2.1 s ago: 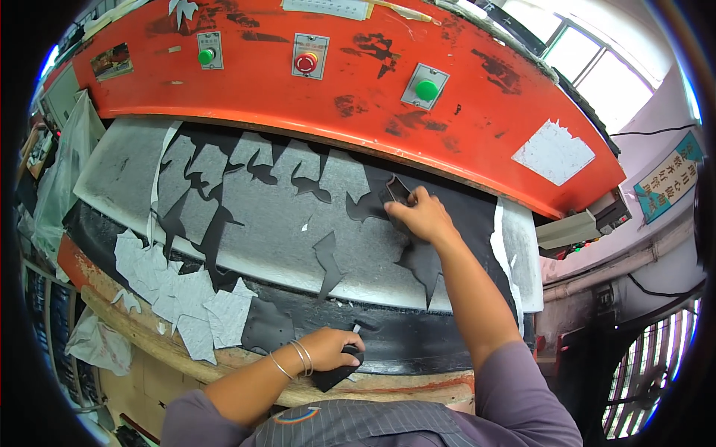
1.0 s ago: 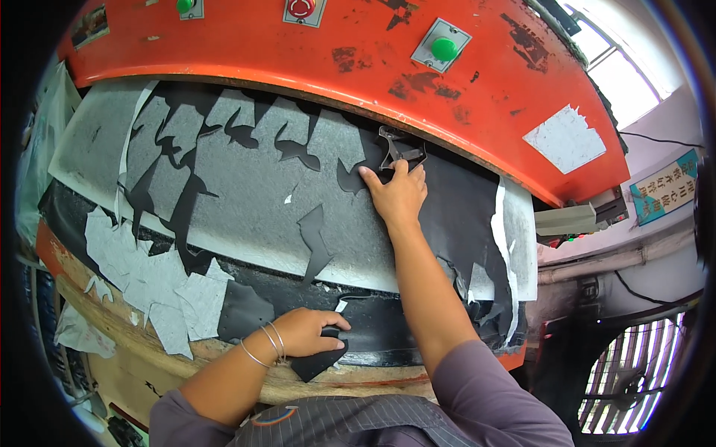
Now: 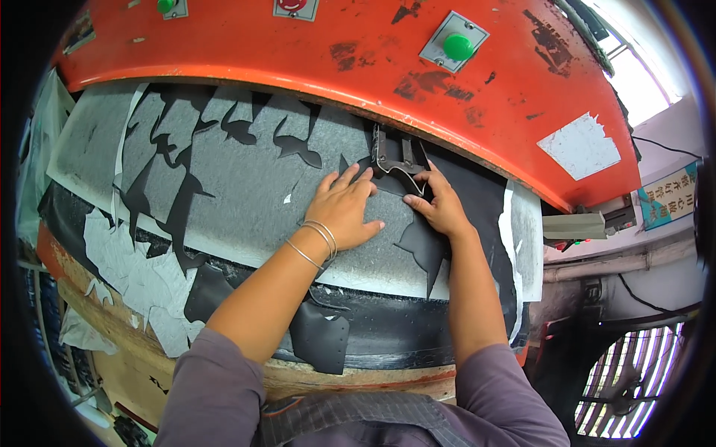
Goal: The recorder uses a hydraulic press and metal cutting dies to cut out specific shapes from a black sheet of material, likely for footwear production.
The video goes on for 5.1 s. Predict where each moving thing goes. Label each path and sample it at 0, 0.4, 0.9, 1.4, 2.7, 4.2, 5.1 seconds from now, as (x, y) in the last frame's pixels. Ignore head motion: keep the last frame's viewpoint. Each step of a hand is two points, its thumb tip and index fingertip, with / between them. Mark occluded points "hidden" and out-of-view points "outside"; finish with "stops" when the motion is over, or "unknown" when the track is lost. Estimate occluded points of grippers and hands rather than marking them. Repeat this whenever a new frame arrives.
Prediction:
metal cutting die: (398, 159) (408, 183) hidden hidden (408, 324) (434, 216) (429, 223)
sliding press table with cutting board and wooden handle: (285, 229) (285, 229) (285, 229) (330, 252) (440, 262) stops
black cut piece: (321, 339) (321, 339) (321, 339) (336, 342) (207, 302) stops
white-backed cut piece: hidden hidden hidden hidden (367, 333) (281, 316) (281, 316)
left hand: (377, 225)/(370, 191) (207, 93)/(183, 82) (198, 244)/(193, 210) (340, 363)/(321, 325) (384, 341)/(375, 314) (391, 240)/(404, 206) (388, 240)/(376, 190)
right hand: (406, 200)/(417, 180) (438, 183)/(463, 161) (381, 313)/(405, 297) (394, 412)/(398, 392) (413, 361)/(386, 329) (427, 271)/(473, 211) (429, 283)/(473, 242)

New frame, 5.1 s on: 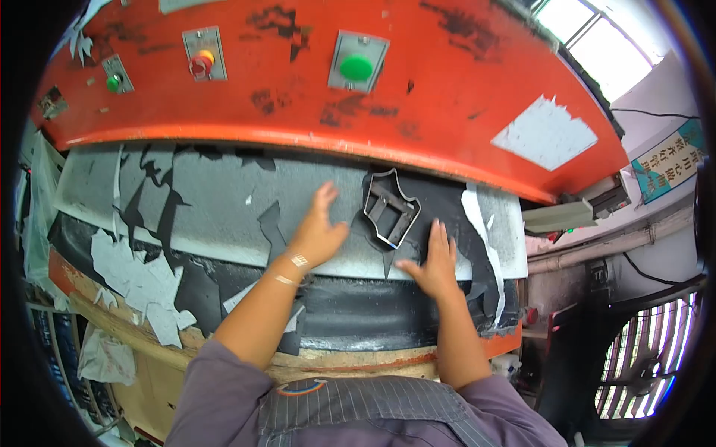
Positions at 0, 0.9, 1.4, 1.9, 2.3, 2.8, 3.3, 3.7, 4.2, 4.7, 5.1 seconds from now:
metal cutting die: (390, 209) (390, 209) (390, 209) (389, 216) (402, 296) (373, 316) (405, 159) (405, 160) (404, 167) stops
sliding press table with cutting board and wooden handle: (291, 235) (289, 194) (315, 186) (300, 217) (300, 217) (300, 217) (300, 217) (300, 217) (300, 217) (300, 217) (299, 208)
black cut piece: hidden hidden hidden hidden hidden (394, 324) (325, 315) stops
left hand: (344, 225)/(329, 182) (239, 266)/(242, 255) (326, 316)/(320, 311) (364, 282)/(368, 268) (406, 324)/(396, 248) (386, 305)/(377, 300) (365, 205)/(361, 176) (371, 183)/(368, 149) (362, 180)/(357, 149) (116, 87)/(97, 76) (326, 337)/(330, 326)
right hand: (396, 266)/(438, 224) (324, 323)/(336, 293) (362, 332)/(358, 308) (379, 195)/(372, 192) (413, 276)/(409, 272) (391, 299)/(394, 294) (420, 164)/(427, 168) (403, 193)/(419, 175) (401, 202)/(427, 171) (349, 68)/(390, 50) (365, 365)/(367, 332)

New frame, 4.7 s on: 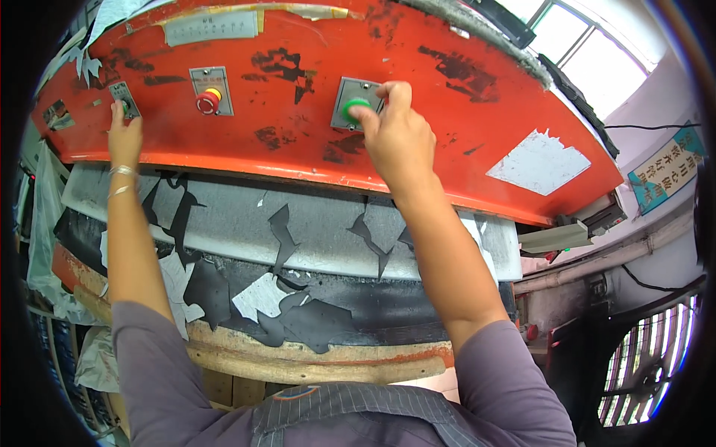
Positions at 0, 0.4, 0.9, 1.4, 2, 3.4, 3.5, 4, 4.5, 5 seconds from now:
metal cutting die: (403, 200) (403, 200) (403, 200) (398, 183) (439, 319) (439, 241) (437, 239) (438, 235) (437, 242) (437, 242)
sliding press table with cutting board and wooden handle: (296, 240) (304, 237) (319, 231) (307, 251) stops
left hand: (133, 115)/(114, 101) (329, 356)/(333, 346) (373, 375)/(366, 373) (409, 340)/(404, 340) (418, 336)/(415, 312) (410, 273)/(415, 255) (410, 264)/(414, 245) (409, 258)/(413, 241) (248, 208)/(236, 180) (87, 174)/(83, 149)
right hand: (350, 116)/(386, 98) (365, 382)/(368, 352) (394, 372)/(401, 357) (390, 205)/(401, 181) (451, 356)/(435, 325) (455, 258)/(456, 236) (452, 259)/(456, 235) (453, 253)/(458, 230) (455, 261)/(464, 238) (345, 187)/(374, 163)

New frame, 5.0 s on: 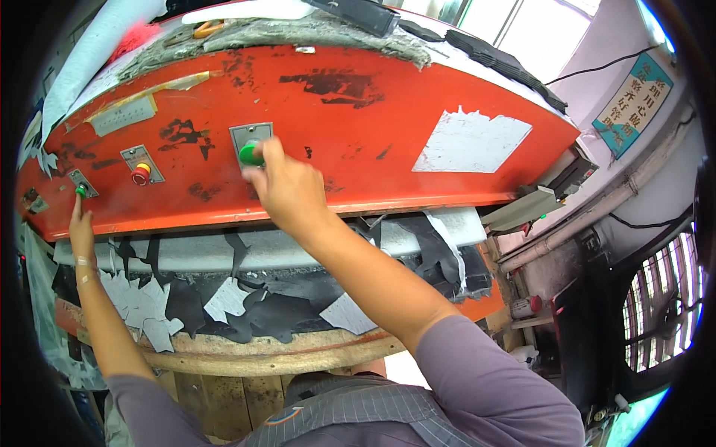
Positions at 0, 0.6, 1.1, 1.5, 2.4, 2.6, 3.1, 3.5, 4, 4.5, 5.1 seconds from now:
metal cutting die: (376, 216) (376, 216) (372, 221) (401, 266) (374, 176) (377, 177) (375, 176) (379, 177) hidden hidden hidden
sliding press table with cutting board and wooden handle: (274, 251) (279, 246) (281, 241) (281, 241) (281, 241) (281, 241) (281, 241) (281, 241) (281, 241) (281, 241) (279, 226)
white-backed cut piece: hidden hidden hidden hidden (400, 302) (397, 284) stops
left hand: (86, 210)/(80, 192) (328, 356)/(322, 354) (341, 311)/(335, 315) (390, 285)/(383, 237) (388, 303)/(389, 278) (351, 219)/(347, 200) (352, 196)/(347, 171) (357, 195)/(354, 180) (151, 163)/(133, 161) (164, 228)/(163, 217) (343, 332)/(338, 331)
right hand: (252, 177)/(269, 156) (373, 361)/(366, 340) (391, 229)/(361, 205) (409, 287)/(405, 245) (368, 179)/(387, 162) (391, 193)/(403, 172) (392, 198)/(400, 173) (396, 197)/(404, 172) (323, 181)/(335, 151) (315, 258)/(329, 243) (367, 347)/(366, 328)

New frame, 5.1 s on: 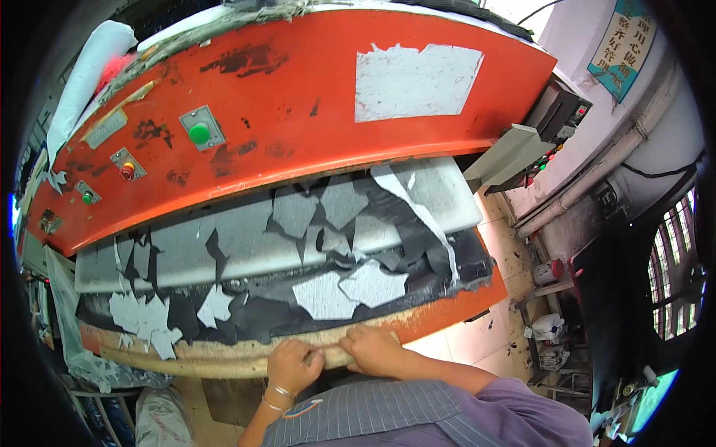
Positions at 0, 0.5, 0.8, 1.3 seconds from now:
metal cutting die: hidden (338, 155) (338, 159) (383, 217)
black material sheet: (386, 207) (386, 207) (386, 207) (374, 234)
sliding press table with cutting board and wooden handle: (268, 240) (260, 255) stops
left hand: (320, 353)/(316, 352) (325, 352)/(316, 353) (327, 357)/(320, 360) (349, 335)/(327, 308)
right hand: (350, 366)/(346, 346) (344, 175)/(348, 143) (346, 177)/(347, 153) (391, 262)/(389, 227)

